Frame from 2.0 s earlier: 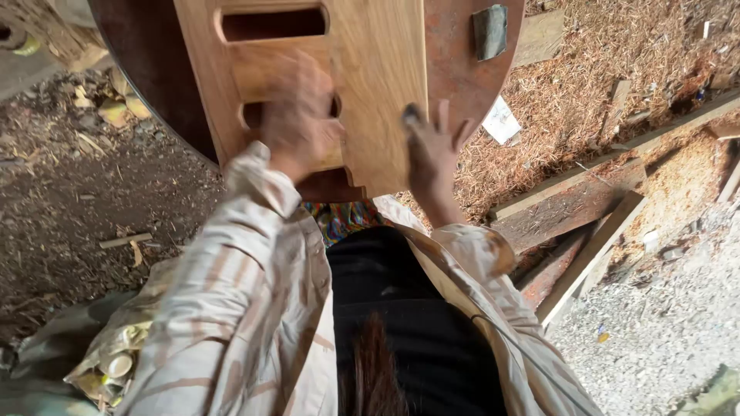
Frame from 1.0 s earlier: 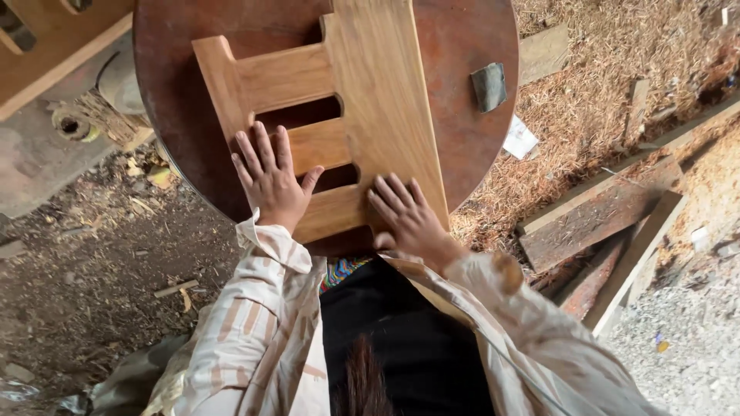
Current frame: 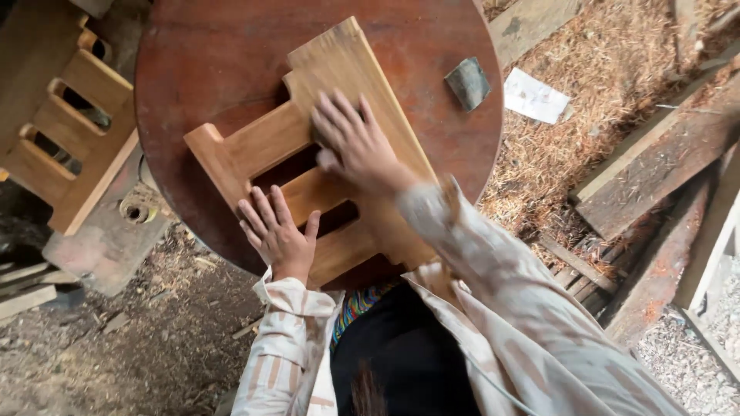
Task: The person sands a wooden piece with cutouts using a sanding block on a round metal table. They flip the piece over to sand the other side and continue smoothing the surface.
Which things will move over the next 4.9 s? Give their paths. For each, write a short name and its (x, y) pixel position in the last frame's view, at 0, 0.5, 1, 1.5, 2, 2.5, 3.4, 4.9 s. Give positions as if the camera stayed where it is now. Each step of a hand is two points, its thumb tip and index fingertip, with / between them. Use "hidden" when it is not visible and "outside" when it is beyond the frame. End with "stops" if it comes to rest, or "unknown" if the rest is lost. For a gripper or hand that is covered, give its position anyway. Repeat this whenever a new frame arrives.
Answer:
pale slotted wooden panel: (324, 179) (324, 178) (325, 178) (323, 173) (328, 175) (326, 184) (331, 175) (343, 174)
gray folded sandpaper: (318, 133) (283, 82) (300, 57) (385, 165) (376, 220) (546, 259) (358, 188) (281, 225)
left hand: (321, 212)/(272, 187) (319, 212)/(272, 188) (318, 211)/(274, 189) (321, 214)/(274, 189) (301, 190)/(259, 169) (480, 268)/(472, 222) (319, 283)/(281, 283) (317, 294)/(309, 282)
right hand: (315, 162)/(311, 113) (271, 110)/(267, 58) (285, 77)/(295, 28) (376, 185)/(384, 141) (382, 245)/(369, 202) (546, 267)/(555, 246) (374, 190)/(352, 180) (275, 237)/(270, 220)

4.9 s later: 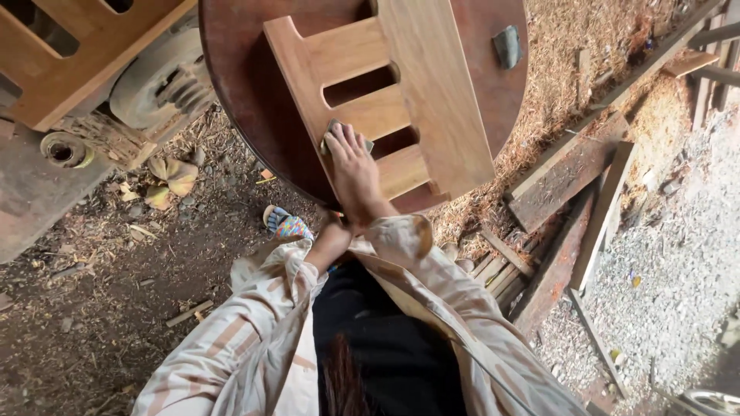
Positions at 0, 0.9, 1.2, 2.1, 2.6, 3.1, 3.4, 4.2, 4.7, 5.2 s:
pale slotted wooden panel: (387, 107) (379, 107) (375, 109) (378, 104) (377, 102) (377, 98) (384, 94) (388, 66) (380, 109) (365, 130)
gray folded sandpaper: (343, 139) (382, 88) (369, 86) (331, 137) (498, 63) (491, 117) stops
left hand: (349, 227)/(343, 214) (369, 214)/(348, 205) (366, 213)/(356, 214) (355, 221)/(335, 214) (360, 209)/(339, 207) (392, 210)/(344, 206) (403, 202)/(354, 208) (377, 178)/(331, 170) (237, 137)/(196, 98) (285, 59)/(249, 37)
right hand: (330, 153)/(328, 134) (381, 106)/(380, 81) (369, 110)/(362, 88) (329, 155)/(318, 132) (499, 73)/(501, 54) (402, 113)/(419, 65) (471, 119)/(485, 98) (432, 198)/(414, 197) (389, 174)/(383, 168) (394, 195)/(394, 179)

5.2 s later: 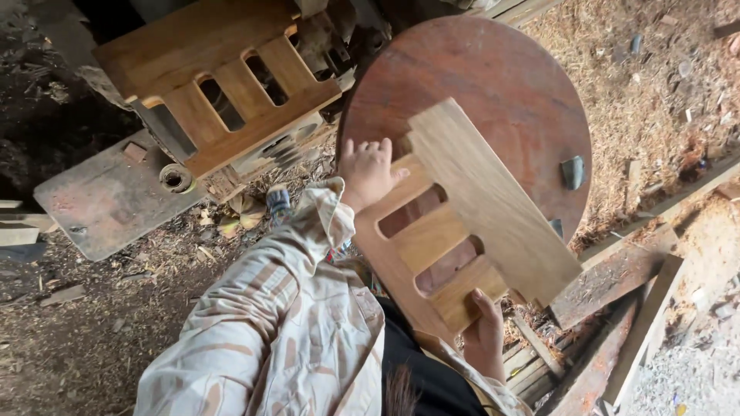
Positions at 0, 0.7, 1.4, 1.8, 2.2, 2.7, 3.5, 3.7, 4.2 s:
pale slotted wooden panel: (449, 225) (246, 115) (239, 98) (238, 99) (232, 92) (172, 125) stops
left hand: (408, 172)/(386, 153) (187, 117)/(166, 138) (217, 103)/(150, 94) (217, 112)/(152, 86) (213, 100)/(148, 71) (263, 86)/(245, 44) (403, 234)/(410, 183) (403, 230)/(410, 179) (393, 230)/(403, 176)
right hand: (474, 292)/(472, 276) (297, 84)/(309, 66) (262, 61)/(291, 32) (279, 84)/(305, 50) (283, 87)/(309, 57) (405, 144)/(426, 129) (529, 391)/(539, 390) (552, 364)/(559, 361) (563, 352)/(561, 351)

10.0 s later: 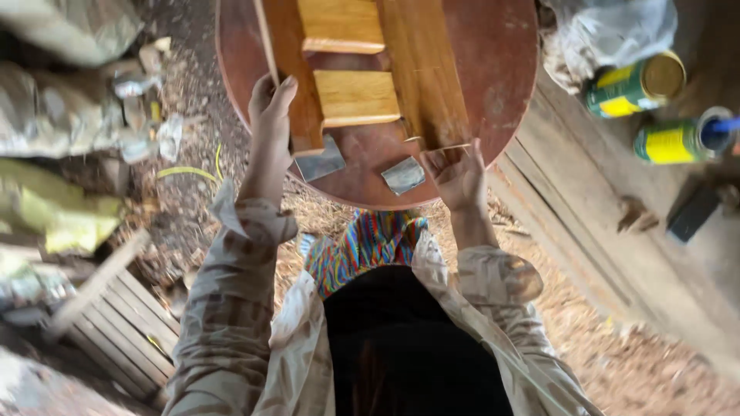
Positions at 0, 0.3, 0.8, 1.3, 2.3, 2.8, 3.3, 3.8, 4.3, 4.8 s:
gray folded sandpaper: (320, 159) (320, 159) (320, 159) (390, 219) (339, 215) (319, 129) (328, 129) (323, 104) (297, 84) (332, 144)
golden slotted wooden panel: (368, 40) (350, 31) (352, 40) (351, 48) (351, 48) (352, 60) (354, 63) (355, 61) (360, 60) (359, 52)
left hand: (292, 81)/(288, 77) (290, 96)/(284, 99) (311, 96)/(300, 101) (291, 116)/(298, 126) (291, 176)/(327, 158) outside outside outside outside outside
right hand: (477, 139)/(447, 140) (485, 104)/(462, 109) (321, 174)/(353, 148) (385, 223)/(389, 239) (350, 217)/(347, 226) (297, 126)/(309, 119) (319, 114)/(321, 109) (313, 92)/(322, 89) (290, 80)/(301, 74) (310, 134)/(319, 123)

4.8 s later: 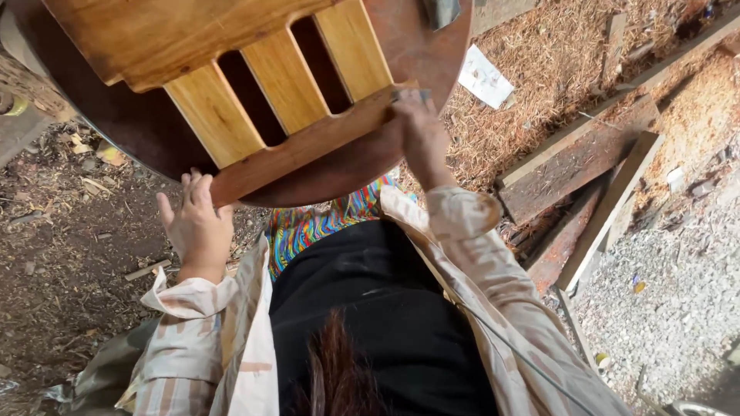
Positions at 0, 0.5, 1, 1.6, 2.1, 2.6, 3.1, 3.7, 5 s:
gray folded sandpaper: (413, 97) (420, 92) (358, 119) (382, 97) hidden hidden hidden hidden hidden
golden slotted wooden panel: (268, 52) (269, 59) (270, 61) (276, 58) (274, 52) (283, 60) stops
left hand: (225, 206)/(210, 178) (226, 211)/(209, 179) (224, 215)/(209, 180) (248, 193)/(206, 177) (250, 126)/(184, 123) (242, 120)/(181, 119) (250, 123)/(187, 124) (264, 124)/(185, 124) (262, 125)/(185, 126)
right hand: (398, 121)/(386, 110) (406, 116)/(397, 105) (371, 135)/(355, 124) (373, 82)/(380, 54) (345, 91)/(349, 38) (335, 106)/(333, 54) (345, 102)/(342, 52) (339, 105)/(336, 55) (310, 7)/outside

